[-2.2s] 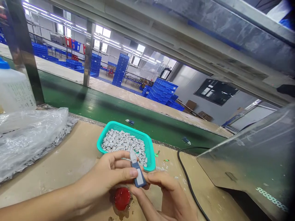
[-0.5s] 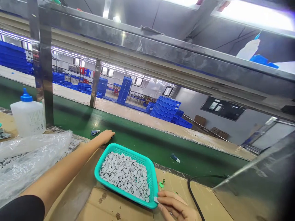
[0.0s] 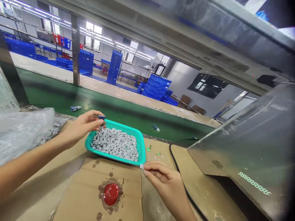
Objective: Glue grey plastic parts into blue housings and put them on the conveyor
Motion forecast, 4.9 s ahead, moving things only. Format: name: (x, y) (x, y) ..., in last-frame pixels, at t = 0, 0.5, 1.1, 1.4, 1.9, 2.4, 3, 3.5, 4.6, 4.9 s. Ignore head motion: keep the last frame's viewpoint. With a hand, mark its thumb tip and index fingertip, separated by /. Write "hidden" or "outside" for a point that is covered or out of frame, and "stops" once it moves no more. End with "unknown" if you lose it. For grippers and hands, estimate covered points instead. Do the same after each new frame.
blue housing with grey tip: (101, 118) (106, 136) (106, 139) (103, 142) (103, 143) (107, 165) (102, 172) (112, 163) (87, 107) (76, 106)
blue housing with grey tip: (156, 128) (156, 128) (156, 128) (156, 128) (156, 128) (156, 128) (156, 128) (156, 128) (156, 128) (138, 125)
small grey plastic part: (142, 166) (116, 190) (115, 192) (118, 187) (117, 188) (128, 165) (121, 169) (127, 164) hidden hidden
left hand: (105, 121)/(104, 117) (112, 139)/(112, 135) (115, 140)/(117, 137) (111, 138)/(116, 134) (114, 149)/(121, 138) (116, 169)/(121, 161) (118, 176)/(121, 177) (125, 156)/(131, 160) (92, 107)/(91, 104) (102, 112)/(102, 110)
right hand: (142, 171)/(141, 170) (124, 192)/(116, 197) (125, 197)/(116, 200) (126, 193)/(118, 193) (127, 189)/(120, 190) (132, 171)/(128, 171) (129, 175)/(120, 173) (132, 173)/(138, 161) (124, 145)/(126, 141) (130, 145)/(128, 145)

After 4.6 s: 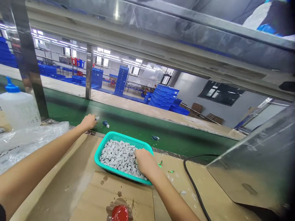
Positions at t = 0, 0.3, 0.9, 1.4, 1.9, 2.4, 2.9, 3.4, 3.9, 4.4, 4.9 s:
blue housing with grey tip: (96, 118) (87, 119) (41, 121) (41, 121) (41, 121) (41, 121) (41, 121) (41, 121) hidden hidden hidden
blue housing with grey tip: (106, 125) (108, 126) (115, 133) (116, 147) (119, 154) (117, 154) (119, 152) (119, 151) (115, 152) (119, 148) (119, 154)
small grey plastic part: hidden hidden hidden (160, 179) (156, 179) (127, 208) (124, 211) (122, 211) (124, 211) (126, 210) (123, 212)
left hand: (101, 119)/(101, 115) (110, 124)/(110, 121) (119, 130)/(122, 132) (124, 138)/(125, 144) (125, 144)/(125, 148) (124, 143)/(125, 147) (124, 144)/(126, 145) (124, 146)/(123, 144) (124, 143)/(121, 145) (122, 147)/(126, 143) (126, 153)/(128, 146)
right hand: (133, 159)/(134, 155) (138, 159)/(136, 159) (155, 166)/(151, 166) (159, 176)/(157, 177) (157, 180)/(153, 175) (135, 212)/(129, 211) (132, 220)/(123, 219) outside/(121, 219) outside/(122, 219) outside (136, 220)/outside

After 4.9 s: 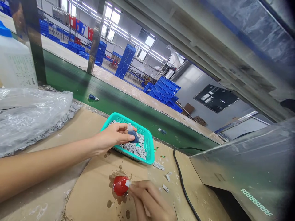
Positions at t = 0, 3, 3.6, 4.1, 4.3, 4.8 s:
blue housing with grey tip: (133, 135) (94, 88) stops
blue housing with grey tip: (93, 98) (91, 78) (128, 120) stops
small grey plastic part: hidden (146, 141) (156, 158) (157, 162) (139, 181) (129, 180)
left hand: (136, 136)/(137, 129) (103, 75)/(104, 79) (130, 120)/(132, 119) (132, 122)/(134, 122) (134, 125)/(135, 123) (135, 126)/(136, 124)
right hand: (139, 190)/(129, 191) (150, 142)/(144, 141) (157, 158)/(155, 157) (156, 163)/(156, 163) (141, 180)/(139, 178) (130, 181)/(126, 180)

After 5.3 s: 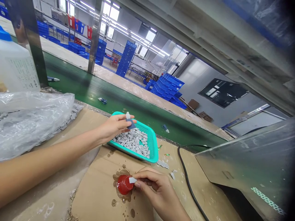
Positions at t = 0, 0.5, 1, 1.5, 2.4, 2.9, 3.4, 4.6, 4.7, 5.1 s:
blue housing with grey tip: (130, 122) (149, 139) (158, 158) (156, 165) (140, 99) (67, 82) stops
blue housing with grey tip: (102, 101) (102, 101) (102, 101) (102, 101) (102, 101) (102, 101) hidden hidden hidden (112, 136)
blue housing with grey tip: (165, 128) (165, 128) (165, 128) (165, 128) (165, 128) (165, 128) (165, 128) (105, 122) (98, 128) (97, 127)
small grey plastic part: (133, 180) (140, 182) (158, 156) hidden hidden hidden hidden hidden hidden hidden
small grey plastic part: hidden hidden hidden hidden hidden hidden hidden (148, 168) (144, 173) (134, 179)
left hand: (133, 122)/(135, 118) (144, 143)/(143, 135) (147, 161)/(145, 154) (148, 166)/(155, 163) (135, 97)/(139, 107) unknown
right hand: (135, 179)/(130, 178) (145, 180)/(141, 179) (160, 158)/(157, 157) (154, 162)/(149, 161) (147, 120)/(150, 112) (154, 140)/(146, 137) (148, 142)/(140, 140) (150, 174)/(144, 168) (147, 178)/(141, 174) (139, 183)/(133, 182)

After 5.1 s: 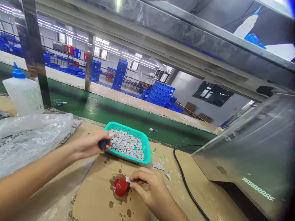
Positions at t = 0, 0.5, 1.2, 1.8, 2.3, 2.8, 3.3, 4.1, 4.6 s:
blue housing with grey tip: (105, 142) (115, 153) (121, 164) (120, 163) (121, 157) (114, 147) (108, 126) (87, 107) (87, 107)
blue housing with grey tip: (153, 130) (153, 130) (153, 130) (153, 130) (153, 130) (153, 130) (153, 130) (128, 121) (117, 118)
small grey plastic part: (128, 179) (126, 183) (134, 165) (126, 163) hidden hidden hidden hidden hidden
left hand: (113, 134)/(114, 134) (118, 148)/(118, 141) (123, 169)/(121, 158) (125, 168)/(119, 161) (126, 161)/(122, 156) (117, 146)/(122, 140) (112, 127)/(117, 123) (113, 117)/(112, 116) (117, 119)/(116, 111)
right hand: (133, 183)/(127, 183) (131, 183)/(124, 188) (136, 170)/(134, 168) (128, 169)/(124, 169) (125, 167)/(122, 151) (141, 152)/(144, 136) (133, 145)/(134, 142) (152, 155)/(150, 158) (151, 158)/(150, 159)

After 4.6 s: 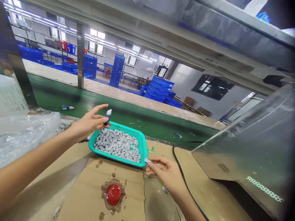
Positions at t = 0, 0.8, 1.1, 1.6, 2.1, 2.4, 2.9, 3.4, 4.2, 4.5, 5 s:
blue housing with grey tip: (107, 117) (98, 154) (101, 155) (99, 159) (103, 186) (100, 190) (101, 194) (98, 152) (93, 103) (96, 111) (89, 110)
small grey plastic part: (147, 161) (121, 192) (119, 192) (119, 194) (128, 185) (119, 187) hidden hidden hidden hidden hidden
left hand: (108, 118)/(109, 109) (107, 156)/(111, 150) (105, 152)/(113, 148) (106, 160)/(107, 149) (115, 196)/(107, 181) (117, 204)/(108, 189) (113, 205)/(108, 202) (104, 147)/(109, 143) (97, 105)/(95, 106) (99, 111)/(98, 109) (94, 133)/(100, 127)
right hand: (147, 161)/(147, 160) (123, 195)/(118, 192) (122, 194)/(117, 195) (121, 196)/(116, 197) (129, 188)/(127, 183) (121, 191)/(120, 185) (118, 198)/(110, 189) (131, 162)/(124, 146) (134, 145)/(133, 146) (140, 145)/(135, 147) (148, 164)/(145, 166)

